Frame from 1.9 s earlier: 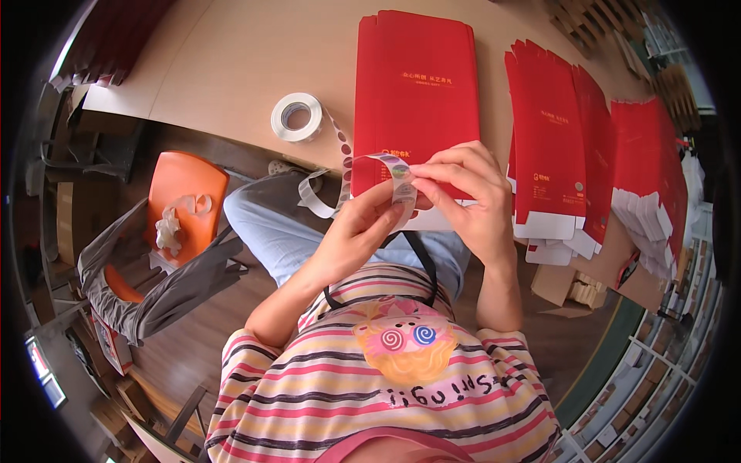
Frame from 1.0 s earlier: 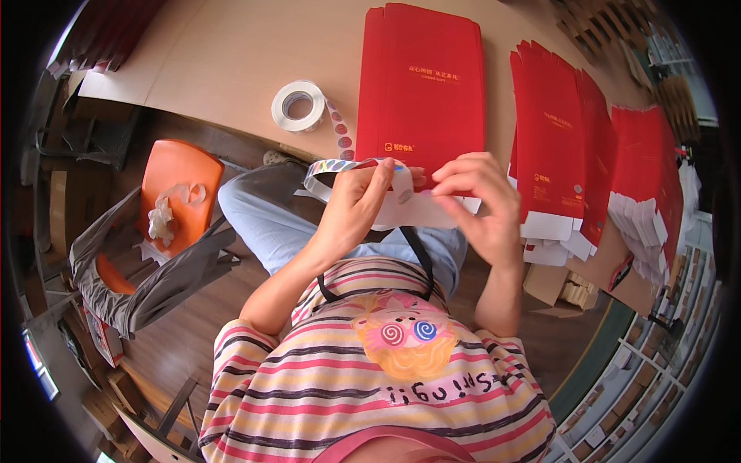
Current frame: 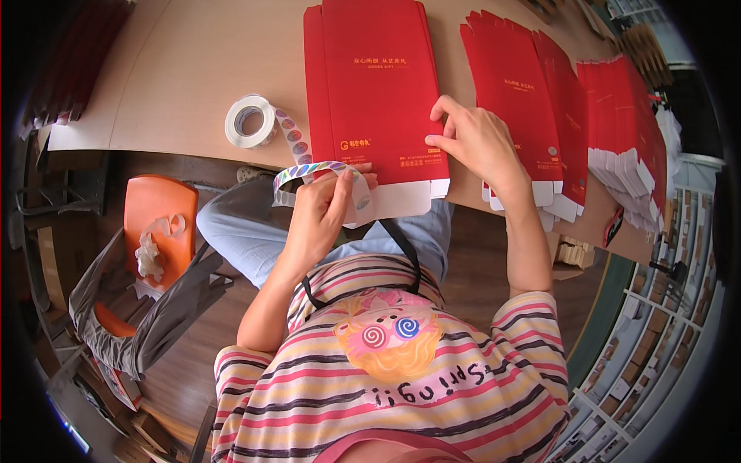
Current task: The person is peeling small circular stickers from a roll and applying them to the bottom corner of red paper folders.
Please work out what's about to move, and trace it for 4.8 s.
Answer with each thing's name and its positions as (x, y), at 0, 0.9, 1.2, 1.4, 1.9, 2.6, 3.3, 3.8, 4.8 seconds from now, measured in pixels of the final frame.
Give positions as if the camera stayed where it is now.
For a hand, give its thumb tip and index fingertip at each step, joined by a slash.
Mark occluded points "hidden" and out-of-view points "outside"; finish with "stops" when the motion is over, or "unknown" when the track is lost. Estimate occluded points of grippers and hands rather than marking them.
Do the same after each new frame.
sticker backing strip from roll: (340, 168) (329, 152) (347, 150) (352, 156) (343, 147) (342, 153) (341, 164) (341, 164) (338, 151)
red paper folder: (376, 100) (475, 98) (504, 103) (504, 103) (504, 103) (504, 103) (504, 103) (504, 103) hidden
red paper folder: hidden (370, 104) (370, 104) (370, 104) (370, 104) (370, 104) (370, 104) (370, 104) (473, 88)
round holographic sticker: (432, 141) (544, 135) (541, 144) stops
round holographic sticker: hidden hidden hidden (359, 166) (358, 160) (361, 164) (437, 142) (435, 141) (535, 134)
left hand: (349, 170)/(369, 184) (331, 164)/(356, 156) (356, 173)/(378, 161) (359, 175)/(378, 165) (345, 150)/(353, 190) (349, 155)/(367, 182) (352, 169)/(369, 180) (350, 169)/(368, 180) (339, 167)/(358, 154)
right hand: (433, 136)/(445, 125) (550, 130)/(545, 122) (427, 155)/(426, 132) (376, 171)/(374, 157) (379, 176)/(372, 170) (377, 179)/(372, 174) (440, 137)/(444, 138) (440, 131)/(464, 123) (543, 136)/(541, 123)

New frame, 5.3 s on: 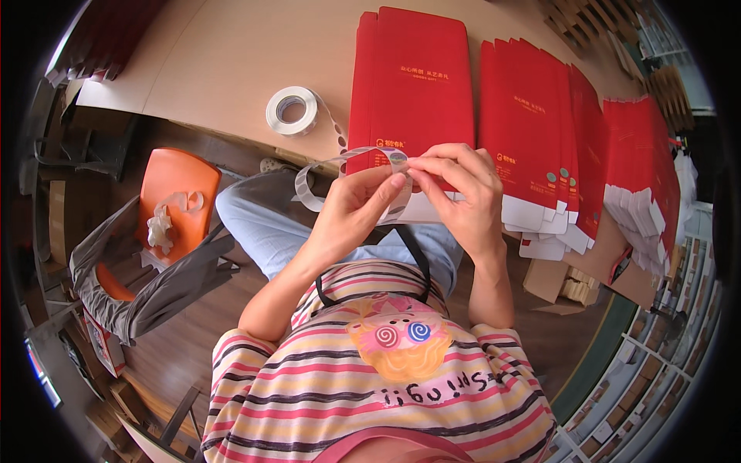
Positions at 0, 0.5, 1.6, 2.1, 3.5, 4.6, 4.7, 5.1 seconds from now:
sticker backing strip from roll: (391, 155) (384, 146) (377, 151) (379, 155) (370, 153) (386, 143) stops
red paper folder: (413, 109) (413, 109) (413, 109) (413, 109) (505, 117) (517, 123) stops
round holographic sticker: (398, 164) (399, 168) (469, 145) (458, 153) (570, 158) (558, 162) stops
round holographic sticker: hidden hidden hidden hidden (373, 154) (404, 160) stops
left hand: (400, 176)/(414, 185) (393, 164)/(399, 185) (383, 156)/(404, 174) (382, 163)/(397, 174) (366, 156)/(394, 163) (393, 149)/(398, 187) stops
right hand: (420, 172)/(418, 158) (413, 176)/(415, 174) (477, 143)/(478, 147) (461, 149)/(465, 152) (578, 157)/(578, 150) (415, 182)/(405, 171) (415, 186)/(406, 177) (410, 174)/(408, 167)

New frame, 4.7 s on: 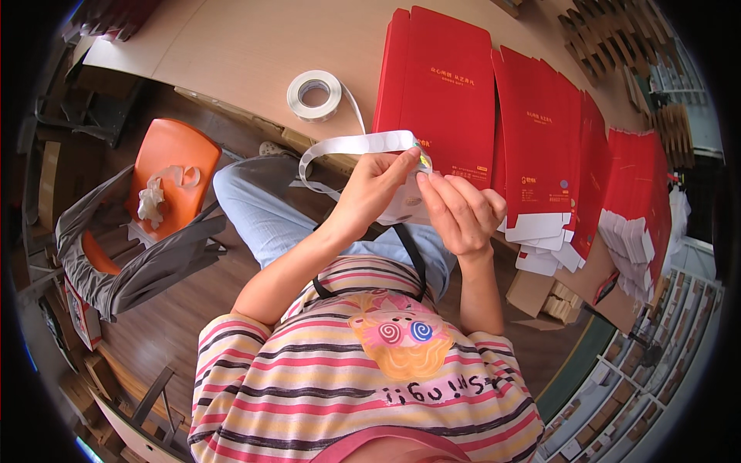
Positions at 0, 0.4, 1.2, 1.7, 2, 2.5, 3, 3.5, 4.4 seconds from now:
sticker backing strip from roll: (410, 140) (407, 138) (401, 145) (405, 144) (404, 143) (392, 140) (368, 153) (359, 149) (417, 143)
red paper folder: (438, 111) (438, 111) (438, 111) (438, 111) (438, 111) (443, 112) (501, 121) (586, 186) (586, 186)
round holographic sticker: (425, 162) (424, 163) (481, 158) (479, 160) (478, 160) (481, 159) (545, 173) (583, 213) hidden
left hand: (419, 147)/(416, 188) (419, 149)/(419, 190) (400, 149)/(420, 174) (401, 148)/(422, 171) (400, 149)/(421, 172) (386, 145)/(417, 164) (364, 165)/(382, 182) (342, 152)/(348, 182) (398, 134)/(446, 145)
right hand: (432, 188)/(426, 178) (429, 176)/(430, 169) (487, 152)/(487, 156) (482, 153)/(484, 157) (477, 158)/(485, 157) (482, 160)/(492, 164) (553, 175)/(551, 169) (481, 154)/(502, 128) (420, 226)/(422, 212)

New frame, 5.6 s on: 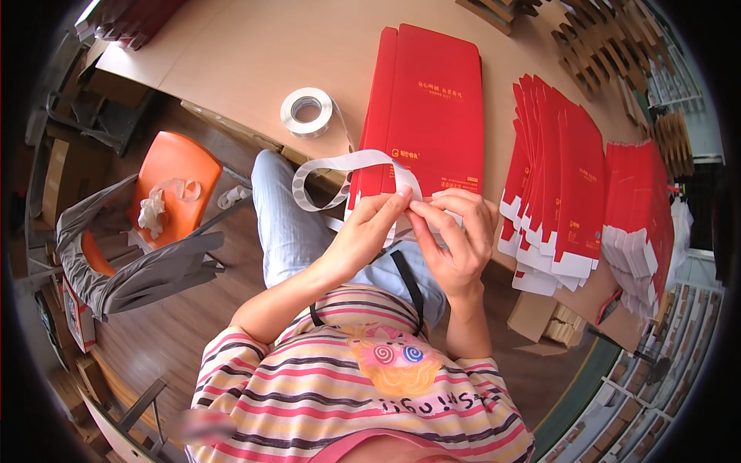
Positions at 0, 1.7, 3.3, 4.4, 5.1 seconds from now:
sticker backing strip from roll: (398, 171) (386, 178) (405, 162) (409, 148) (391, 145)
round holographic sticker: (411, 201) (465, 173) (567, 221) stops
round holographic sticker: hidden hidden hidden (410, 201) (464, 199)
left hand: (404, 190)/(417, 217) (398, 200)/(411, 208) (400, 183)/(410, 162) (403, 180)/(412, 146) (390, 175)/(405, 146)
right hand: (416, 213)/(420, 205) (465, 173)/(478, 169) (408, 219)/(414, 197) (418, 206)/(416, 197) (460, 201)/(470, 197)

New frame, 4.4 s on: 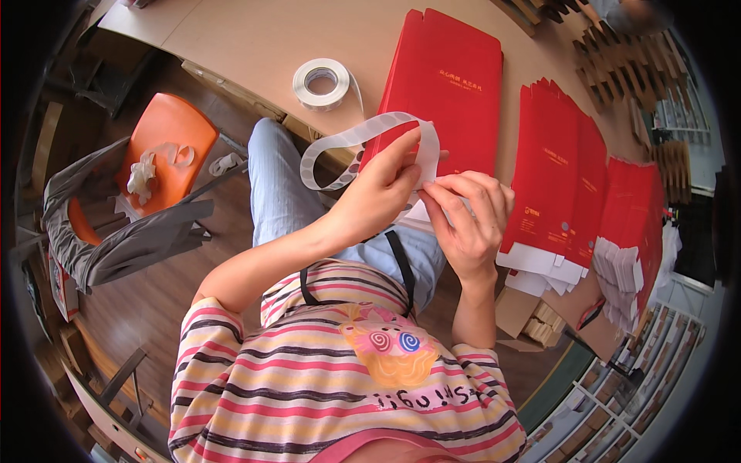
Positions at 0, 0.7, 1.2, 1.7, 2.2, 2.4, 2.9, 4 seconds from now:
sticker backing strip from roll: (427, 135) (408, 129) (396, 137) (395, 135) (393, 135) (395, 131) (369, 130) (404, 148)
red paper folder: (442, 111) (442, 111) (442, 111) (442, 111) (442, 111) (445, 115) (455, 119) (565, 165)
round holographic sticker: (421, 189) (477, 194) (484, 167) (482, 166) (478, 164) (480, 166) (496, 167) (575, 209)
left hand: (416, 167)/(428, 133) (404, 159)/(421, 132) (382, 169)/(401, 143) (382, 166)/(401, 141) (381, 163)/(401, 144) (384, 157)/(399, 141) (355, 146)/(376, 145) (402, 173)/(414, 199)
right hand: (428, 195)/(430, 186) (473, 196)/(483, 193) (485, 163)/(491, 163) (483, 162)/(485, 162) (493, 155)/(508, 157) (476, 176)/(489, 183) (503, 177)/(512, 180) (422, 202)/(425, 191)

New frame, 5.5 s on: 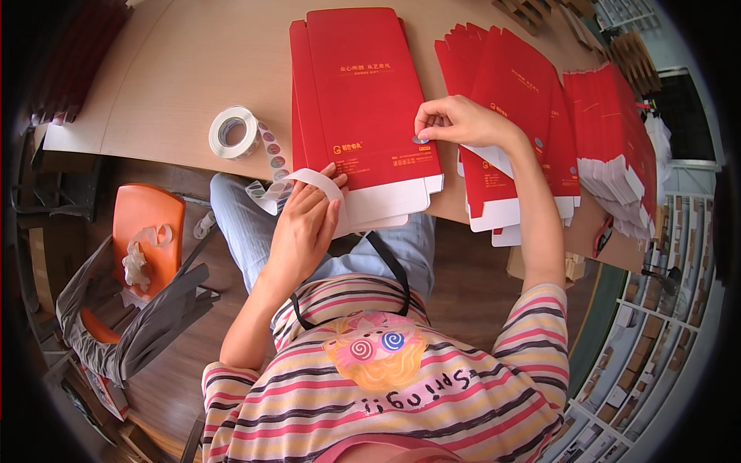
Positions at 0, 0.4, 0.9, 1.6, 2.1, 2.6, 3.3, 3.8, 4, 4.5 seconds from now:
sticker backing strip from roll: (318, 179) (314, 179) (302, 195) (329, 194) (320, 208) (312, 201) (317, 187) (321, 187) (319, 182) (322, 191)
red paper folder: (361, 109) (361, 109) (369, 114) (503, 128) (490, 122) stops
round holographic sticker: (420, 139) (418, 137) (426, 147) (546, 163) (531, 162) stops
round holographic sticker: hidden hidden hidden hidden hidden hidden (332, 210) (334, 211) (376, 219) (423, 156)
left hand: (334, 200)/(343, 192) (334, 204)/(342, 192) (324, 222)/(337, 207) (326, 230)/(339, 189) (303, 228)/(326, 200) (314, 216)/(338, 211) (317, 204)/(343, 217) (318, 200)/(337, 231) (322, 197)/(353, 200) (342, 212)/(352, 207)
right hand: (419, 137)/(424, 136) (423, 133)/(442, 120) (430, 151)/(433, 148) (563, 151)/(567, 140) (342, 245)/(351, 235) (342, 227)/(339, 210) (344, 221)/(343, 212) (344, 222)/(347, 218) (379, 211)/(385, 205) (424, 152)/(427, 152)

